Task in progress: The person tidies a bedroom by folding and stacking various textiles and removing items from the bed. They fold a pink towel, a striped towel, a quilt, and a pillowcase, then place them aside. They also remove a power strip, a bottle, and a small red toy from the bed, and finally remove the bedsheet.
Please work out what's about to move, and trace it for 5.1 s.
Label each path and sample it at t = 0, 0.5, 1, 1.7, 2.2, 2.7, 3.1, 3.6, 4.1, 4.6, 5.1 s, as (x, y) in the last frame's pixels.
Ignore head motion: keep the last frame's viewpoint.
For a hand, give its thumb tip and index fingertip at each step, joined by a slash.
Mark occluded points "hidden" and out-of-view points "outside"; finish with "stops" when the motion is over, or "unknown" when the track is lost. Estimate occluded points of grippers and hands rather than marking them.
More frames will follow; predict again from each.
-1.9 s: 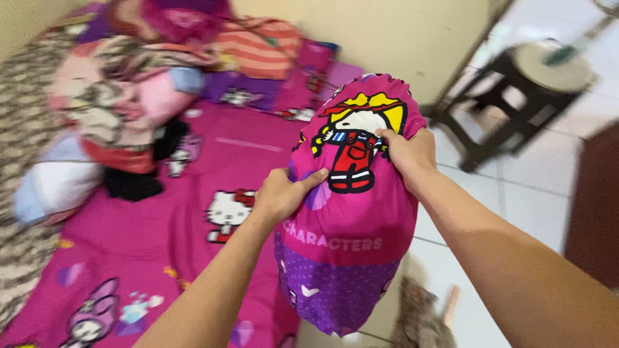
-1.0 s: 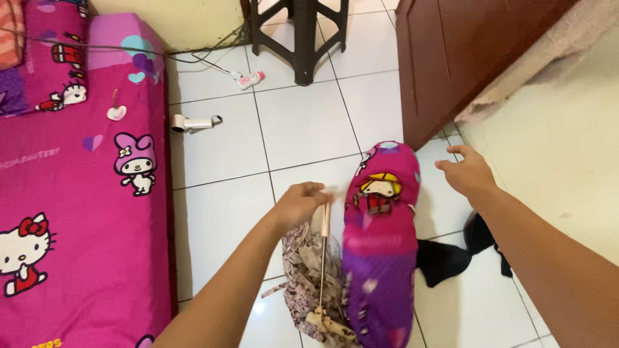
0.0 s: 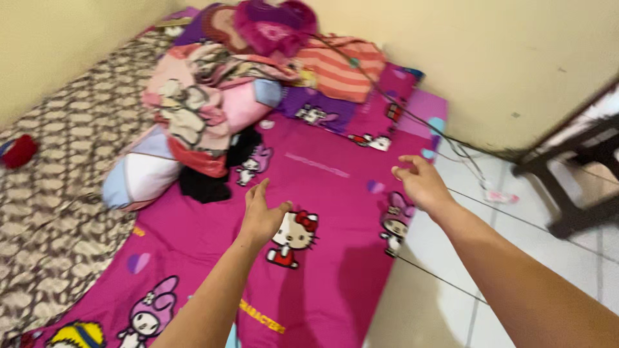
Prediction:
pink Hello Kitty blanket: (198, 102) (198, 102) (198, 102) (198, 102) (198, 102) (198, 99) (198, 92) (210, 104) (161, 74) (176, 71) outside
left hand: (289, 204)/(264, 179) (236, 184)/(206, 169) (211, 177)/(180, 171) (187, 158)/(163, 150) (187, 132)/(167, 133) (193, 138)/(183, 137) (197, 139)/(197, 138) (192, 155)/(192, 149) (140, 65)/(124, 66) outside outside
right hand: (394, 169)/(400, 159) (300, 140)/(306, 128) (268, 116)/(271, 105) (242, 105)/(249, 89) (211, 109)/(224, 90) (225, 126)/(224, 110) (223, 108)/(215, 71) (240, 128)/(244, 124) (191, 45)/(185, 35) outside outside

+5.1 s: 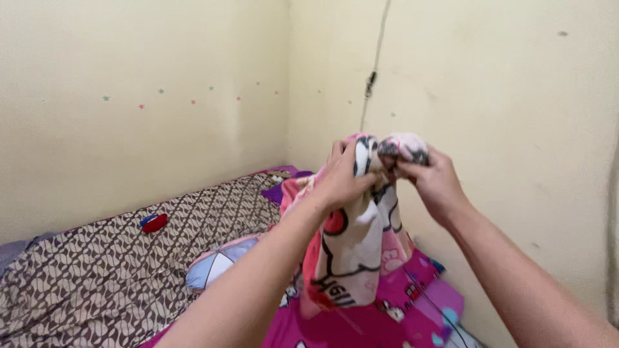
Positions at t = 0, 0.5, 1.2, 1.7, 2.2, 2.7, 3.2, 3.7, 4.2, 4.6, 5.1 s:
pink Hello Kitty blanket: (348, 227) outside outside outside stops
pink striped towel: (385, 245) (385, 245) (385, 245) (385, 245) (385, 245) (385, 245) (385, 245) (385, 245) (385, 245) (385, 245) (370, 239)
left hand: (374, 178)/(357, 139) outside outside outside (432, 288)/(428, 243) (326, 237)/(318, 208) (329, 227)/(322, 206) (357, 234)/(345, 216) (371, 255)/(360, 241) (369, 270)/(353, 271) (365, 267)/(359, 271)
right hand: (399, 163)/(391, 150) outside unknown

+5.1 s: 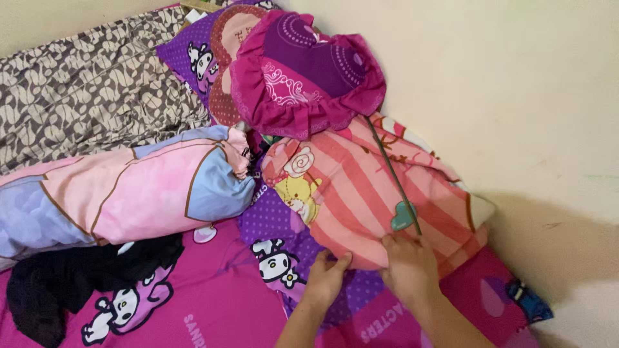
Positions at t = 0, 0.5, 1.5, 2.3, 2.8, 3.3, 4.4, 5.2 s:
pink striped towel: (372, 198) (363, 222) hidden hidden hidden hidden hidden hidden
left hand: (346, 256)/(335, 251) (308, 228)/(297, 131) unknown
right hand: (383, 272)/(383, 244) (403, 236)/(415, 207) unknown

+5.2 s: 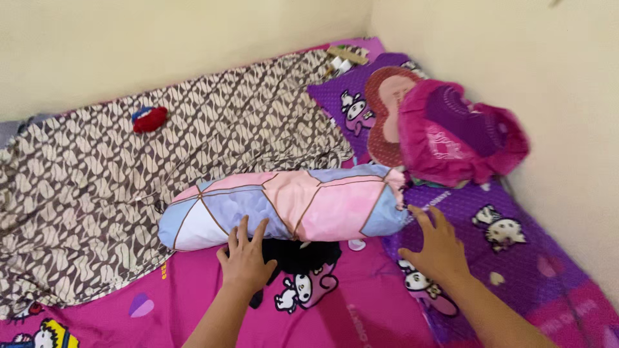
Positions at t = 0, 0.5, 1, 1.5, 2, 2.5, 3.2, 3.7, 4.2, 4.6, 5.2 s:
pastel pink and blue bolster: (285, 206) (301, 222) (305, 230) (310, 225) (357, 236) outside hidden hidden hidden hidden hidden
left hand: (275, 267)/(264, 220) (274, 250)/(264, 203) (268, 232)/(270, 216) (242, 215)/(251, 209) (236, 206)/(246, 204) (354, 273)/(383, 223) unknown
right hand: (402, 254)/(413, 207) (366, 237)/(364, 185) (365, 215)/(369, 212) (381, 218)/(375, 203) (506, 242)/(508, 210) unknown

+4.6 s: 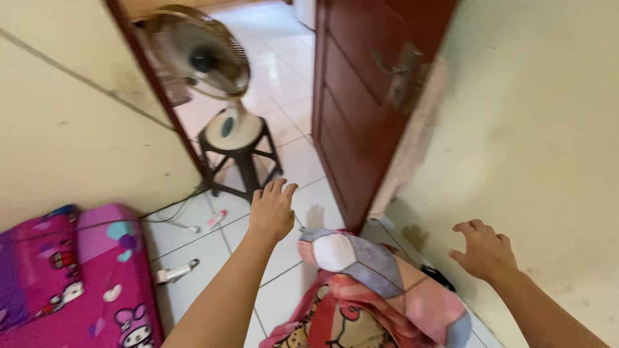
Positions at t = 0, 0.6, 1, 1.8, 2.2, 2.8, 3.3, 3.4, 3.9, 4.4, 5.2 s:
purple and pink Sanrio pillow: (37, 271) (37, 271) (37, 271) (37, 271) (37, 271) (37, 271) (97, 268) (96, 265) (87, 294) (80, 300) (95, 307)
left hand: (290, 213)/(293, 185) (33, 295)/outside outside (4, 290)/outside (77, 281)/(52, 305) (114, 286)/(95, 321) (89, 301)/(93, 318) (87, 303)/(91, 321) outside outside outside
right hand: (452, 255)/(457, 231) (228, 194)/(228, 169) (103, 192)/(98, 170) (81, 215)/(71, 204) (110, 225)/(103, 207) (119, 228)/(109, 213) (107, 224)/(90, 210) (116, 226)/(94, 222) (109, 195)/(107, 188) (102, 267)/(113, 245) (111, 259)/(119, 254)

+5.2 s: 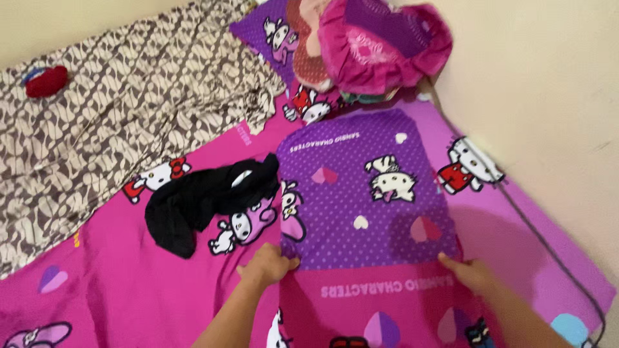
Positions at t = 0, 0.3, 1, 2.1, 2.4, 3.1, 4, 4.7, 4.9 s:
purple and pink Sanrio pillow: (368, 242) (367, 245) (351, 249) hidden hidden hidden hidden hidden hidden
left hand: (297, 262)/(281, 257) (293, 260)/(277, 254) (278, 239)/(267, 239) unknown
right hand: (440, 254)/(446, 251) (432, 251)/(442, 249) (425, 245)/(428, 238) unknown

